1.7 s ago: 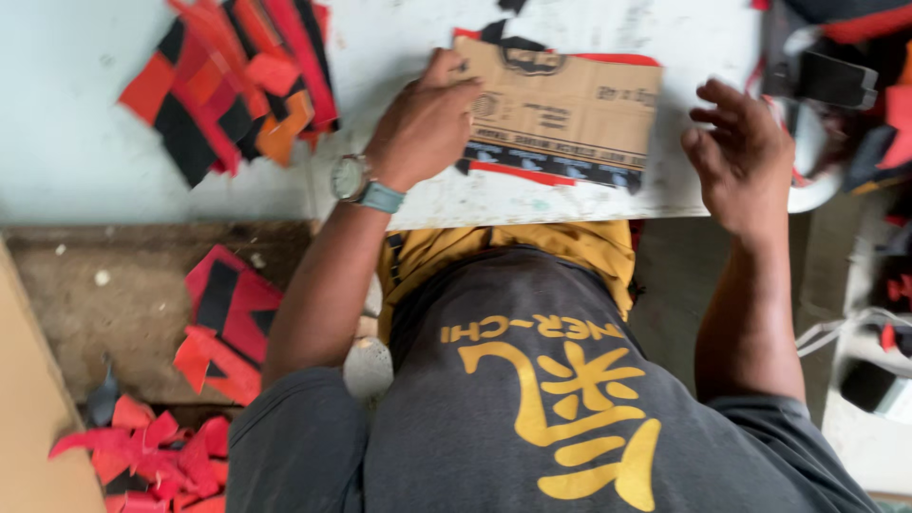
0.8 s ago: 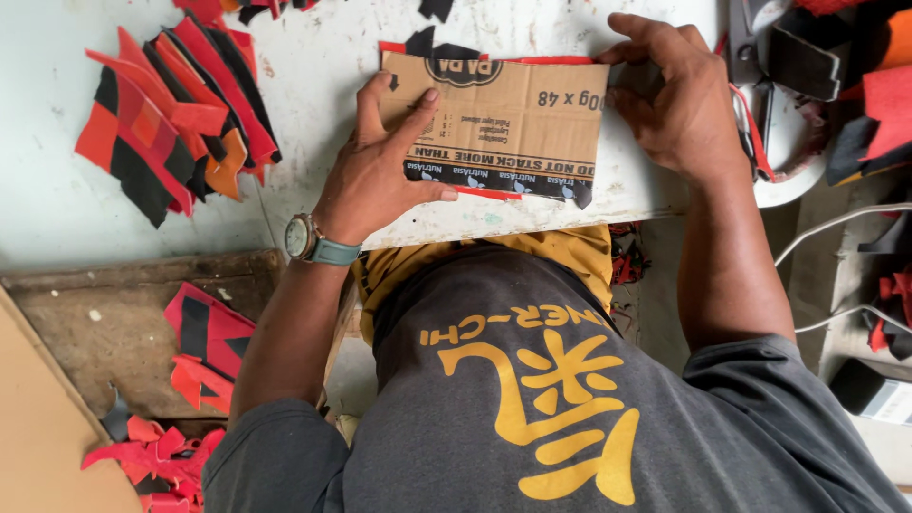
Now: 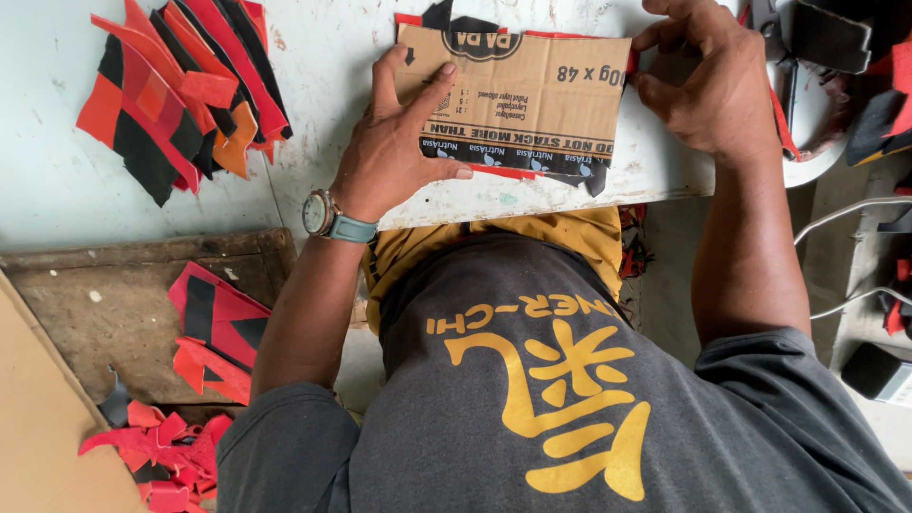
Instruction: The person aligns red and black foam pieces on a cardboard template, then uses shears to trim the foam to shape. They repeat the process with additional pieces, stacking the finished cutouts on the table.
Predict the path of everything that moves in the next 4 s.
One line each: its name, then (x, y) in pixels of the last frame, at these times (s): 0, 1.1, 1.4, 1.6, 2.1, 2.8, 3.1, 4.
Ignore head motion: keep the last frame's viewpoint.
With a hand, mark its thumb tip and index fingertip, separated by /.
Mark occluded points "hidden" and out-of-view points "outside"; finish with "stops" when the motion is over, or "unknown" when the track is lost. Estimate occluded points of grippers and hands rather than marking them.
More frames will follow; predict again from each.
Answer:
printed cardboard template: (510, 103) (514, 98) (516, 100) (517, 96) outside (336, 43) (336, 43) (364, 18)
red patchwork piece with black center stripe: hidden hidden hidden hidden (435, 92) (462, 93) stops
red patchwork piece with black corner: (630, 60) (645, 48) (645, 47) (648, 48) (648, 48) (583, 94) stops
left hand: (467, 181)/(449, 66) (466, 182)/(459, 65) (464, 184)/(457, 70) (467, 171)/(459, 76) (320, 56)/outside (470, 178)/(458, 114) (485, 174)/(474, 114) (340, 16)/outside
right hand: (647, 85)/(656, 17) (655, 69)/outside (661, 73)/outside (689, 63)/outside (622, 130)/(630, 96) (580, 115)/(544, 41) (578, 122)/(557, 43) (595, 173)/(600, 144)

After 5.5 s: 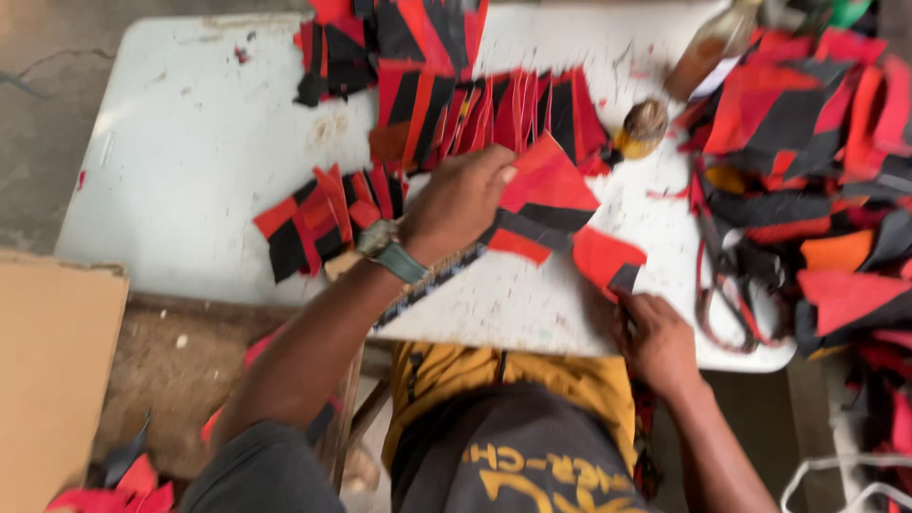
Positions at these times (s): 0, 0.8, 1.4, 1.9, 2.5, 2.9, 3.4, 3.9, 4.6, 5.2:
printed cardboard template: (420, 278) (420, 278) (451, 283) (430, 277) (417, 276) stops
red patchwork piece with black center stripe: (542, 200) (412, 122) hidden hidden hidden hidden hidden hidden hidden hidden
black, magenta and orange patchwork piece: (292, 235) (292, 235) (292, 235) (290, 219) (287, 218) (294, 213) (294, 210) (289, 217) (324, 195) (563, 226)
orange-red piece with dark gray triangle: hidden hidden hidden hidden hidden hidden hidden hidden (338, 169) (595, 231)
narrow orange-red strip: hidden hidden hidden (329, 196) (329, 196) (335, 202) (329, 186) (334, 199) (455, 218) (581, 237)
left hand: (509, 174)/(510, 168) (417, 106)/(408, 81) (505, 312)/(498, 270) (325, 245)/(302, 216) (342, 233)/(322, 220) (313, 219)/(306, 228) (319, 224)/(318, 222) (342, 238)/(319, 221) (284, 182)/(295, 165) (547, 295)/(541, 229)

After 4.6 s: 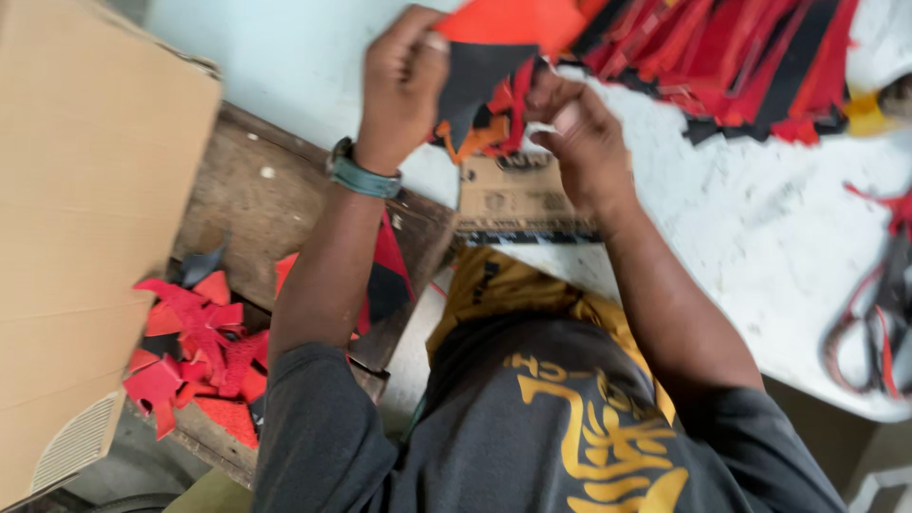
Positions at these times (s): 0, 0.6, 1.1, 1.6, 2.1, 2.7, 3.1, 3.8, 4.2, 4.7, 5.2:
black, magenta and orange patchwork piece: (477, 71) (763, 205) (727, 203) (699, 168) stops
orange-red piece with dark gray triangle: (506, 43) (755, 216) (786, 234) (779, 241) (774, 227) (856, 276) (809, 237) (809, 243) (808, 236) (800, 237) (811, 229)
narrow orange-red strip: (597, 144) (736, 218) (778, 229) (753, 224) (720, 200) (716, 239) (713, 210) (740, 205) (740, 199) (745, 202) (745, 192)
left hand: (441, 40)/(459, 21) (676, 270)/(709, 197) (677, 214)/(670, 157) (700, 237)/(714, 237) (695, 242)/(695, 212) (709, 256)/(715, 224) (708, 238)/(719, 197) (725, 248)/(741, 192) (723, 245)/(737, 192) (727, 246)/(739, 196) (724, 239)/(733, 188)
right hand: (537, 125)/(544, 91) (764, 218)/(737, 205) (788, 247)/(778, 228) (763, 243)/(779, 218) (739, 253)/(792, 199) (856, 251)/(902, 241) (764, 273)/(810, 208) (756, 270)/(822, 205) (746, 261)/(823, 195) (748, 261)/(804, 194) (738, 254)/(810, 196)

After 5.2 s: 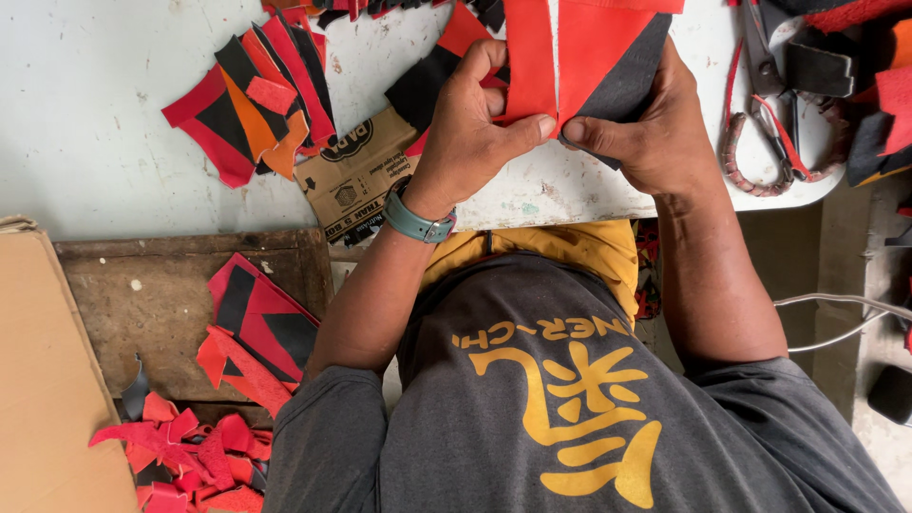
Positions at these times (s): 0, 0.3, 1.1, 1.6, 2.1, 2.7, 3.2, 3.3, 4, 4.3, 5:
orange-red piece with dark gray triangle: (613, 64) (613, 62) (620, 66) (619, 61) (629, 90) (624, 87) (615, 89) (610, 94) (613, 104) (612, 104) (611, 163)
narrow orange-red strip: (530, 63) (535, 67) (539, 66) (532, 77) (525, 124) (528, 115) (524, 112) (525, 115) (538, 138) (537, 137) (548, 166)
left hand: (545, 120)/(527, 61) (550, 126)/(533, 67) (548, 109)/(541, 68) (546, 106)/(536, 70) (540, 109)/(532, 82) (544, 112)/(532, 51) (542, 111)/(527, 48) (542, 114)/(530, 57) (551, 97)/(537, 36) (549, 92)/(534, 33) (563, 109)/(566, 88)
right hand: (559, 131)/(599, 27) (557, 137)/(592, 56) (570, 112)/(585, 53) (560, 118)/(577, 86) (593, 123)/(607, 91) (574, 123)/(586, 61) (561, 122)/(575, 75) (557, 127)/(570, 89) (579, 118)/(587, 76) (579, 115)/(589, 76) (582, 128)/(593, 95)

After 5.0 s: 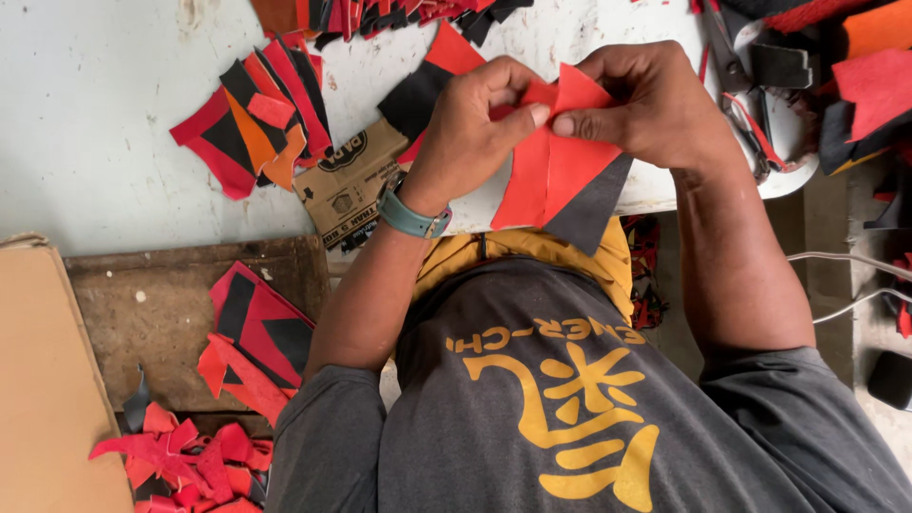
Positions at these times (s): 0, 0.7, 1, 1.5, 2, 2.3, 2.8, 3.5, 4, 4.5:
orange-red piece with dark gray triangle: (587, 160) (570, 144) (566, 157) (562, 152) (562, 159) (561, 154) (550, 153) (559, 150) (592, 83) (595, 83)
narrow orange-red strip: (529, 164) (517, 141) (512, 153) (510, 143) (511, 150) (510, 148) (516, 143) (519, 140) (536, 76) (547, 75)
left hand: (539, 112)/(541, 92) (537, 103)/(522, 58) (535, 97)/(530, 52) (526, 78)/(524, 58) (532, 85)/(524, 62) (531, 80)/(525, 65) (538, 87)/(532, 67) (535, 107)/(515, 66) (549, 82)/(518, 50) (558, 110)/(527, 59)
right hand: (558, 128)/(566, 98) (559, 111)/(571, 92) (552, 121)/(564, 102) (554, 109)/(566, 95) (548, 114)/(559, 102) (557, 91)/(559, 94) (553, 87)/(563, 93) (556, 134)/(567, 77) (583, 96)/(600, 26) (589, 111)/(643, 28)

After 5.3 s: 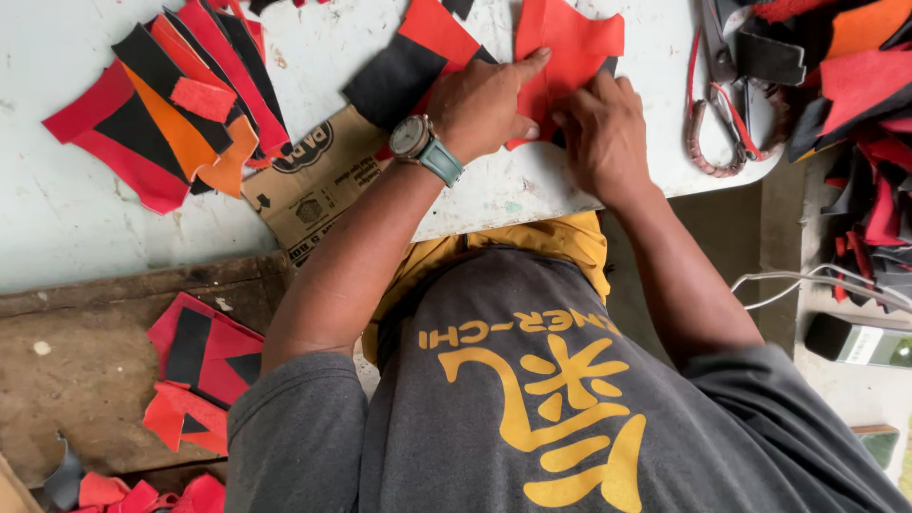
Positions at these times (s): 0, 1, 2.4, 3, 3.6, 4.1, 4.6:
black, magenta and orange patchwork piece: (413, 68) (413, 68) (413, 68) (413, 68) (478, 109) (489, 98) (492, 97)
orange-red piece with dark gray triangle: (577, 64) (589, 101) (585, 94) (586, 93) (596, 82) stops
narrow orange-red strip: (533, 68) (551, 90) (539, 88) (539, 86) (553, 84) stops
left hand: (532, 136)/(546, 49) (529, 127)/(553, 34) (520, 118)/(545, 37) (524, 123)/(544, 37) (439, 73)/(430, 42) (452, 64)/(450, 45) (453, 66)/(452, 41)
right hand: (559, 104)/(560, 103) (595, 43)/(586, 45) (551, 139)/(558, 90) (576, 174)/(592, 139) (584, 153)/(595, 102) (586, 156)/(595, 113) (582, 154)/(594, 113)

